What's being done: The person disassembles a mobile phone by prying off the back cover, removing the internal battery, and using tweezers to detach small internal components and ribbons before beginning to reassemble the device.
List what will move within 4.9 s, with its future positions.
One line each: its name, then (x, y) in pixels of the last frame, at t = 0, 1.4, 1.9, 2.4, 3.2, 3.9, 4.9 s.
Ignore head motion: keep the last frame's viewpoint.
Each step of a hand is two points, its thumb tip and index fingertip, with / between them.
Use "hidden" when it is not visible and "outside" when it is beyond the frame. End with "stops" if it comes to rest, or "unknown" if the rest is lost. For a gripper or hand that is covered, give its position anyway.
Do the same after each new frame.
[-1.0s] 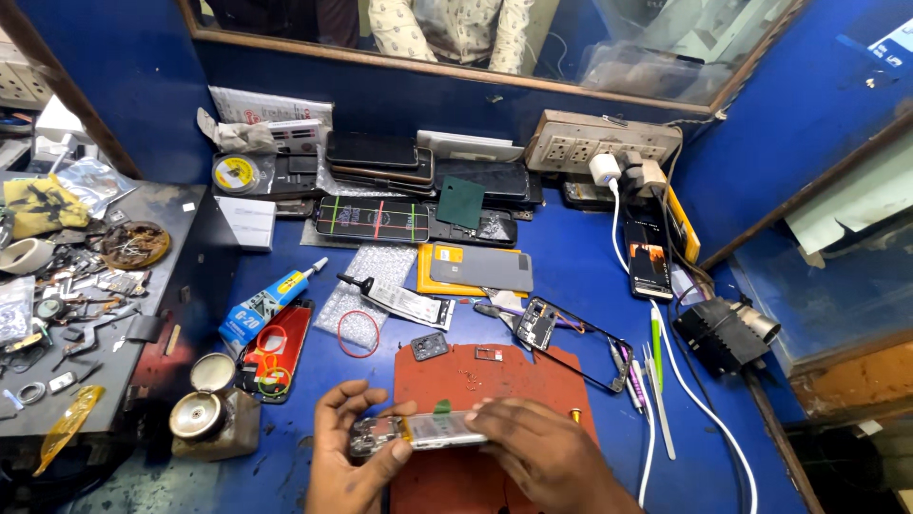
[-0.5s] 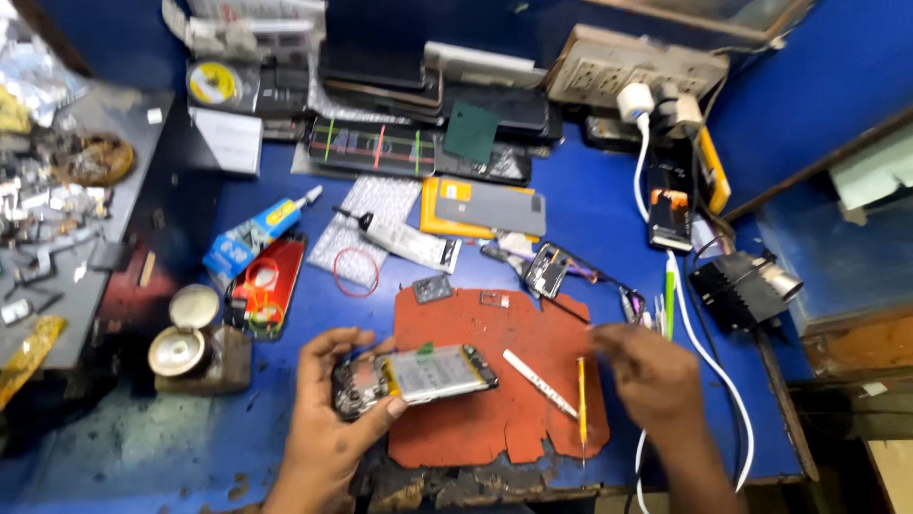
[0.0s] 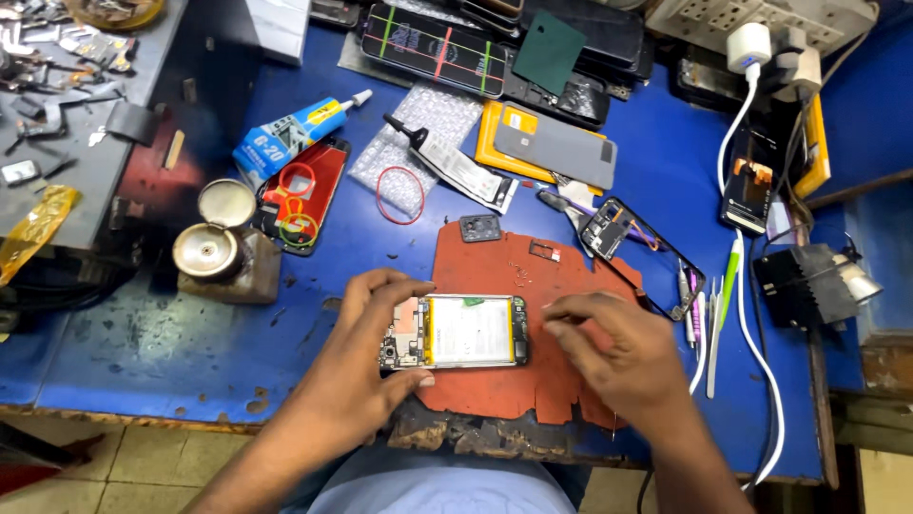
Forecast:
opened smartphone chassis: (454, 331) (468, 340) (462, 346) (468, 335) (484, 346) (486, 334) (483, 391)
white phone battery with yellow edges: (471, 330) (498, 350) (493, 360) (497, 349) (522, 332) (612, 271) (619, 279)
left hand: (427, 379)/(423, 290) (421, 355)/(404, 263) (419, 352)/(399, 265) (448, 374)/(443, 281) (475, 381)/(473, 283) (477, 387)/(437, 285) (486, 331)/(532, 298)
right hand: (555, 328)/(554, 310) (496, 316)/(458, 308) (458, 323)/(433, 318) (502, 323)/(499, 294) (561, 309)/(568, 304) (612, 303)/(616, 293) (504, 380)/(516, 361)

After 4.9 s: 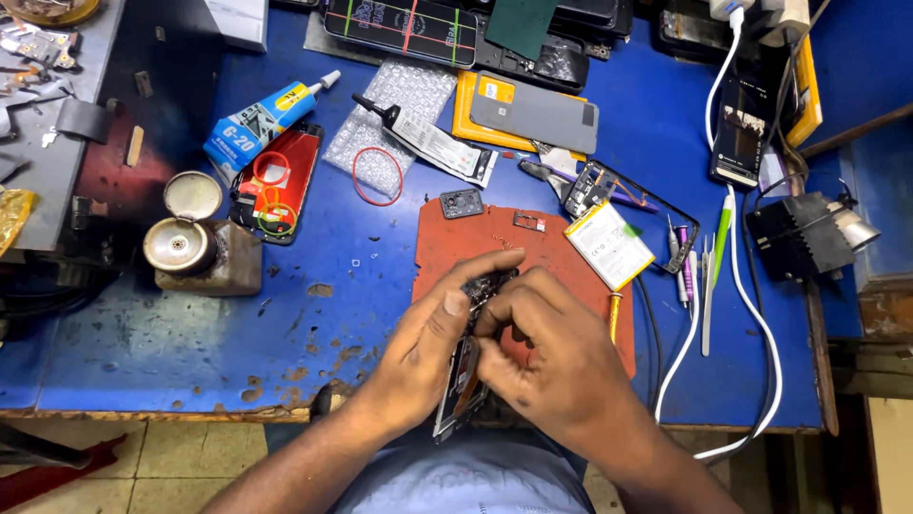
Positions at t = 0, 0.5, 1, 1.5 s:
opened smartphone chassis: (461, 357) (458, 325) (458, 292) (663, 503)
left hand: (455, 295)/(509, 262) (403, 235)/(474, 217) (382, 235)/(436, 185) (525, 338)/(536, 299)
right hand: (484, 347)/(494, 326) (470, 373)/(501, 381) (498, 410)/(541, 334) outside

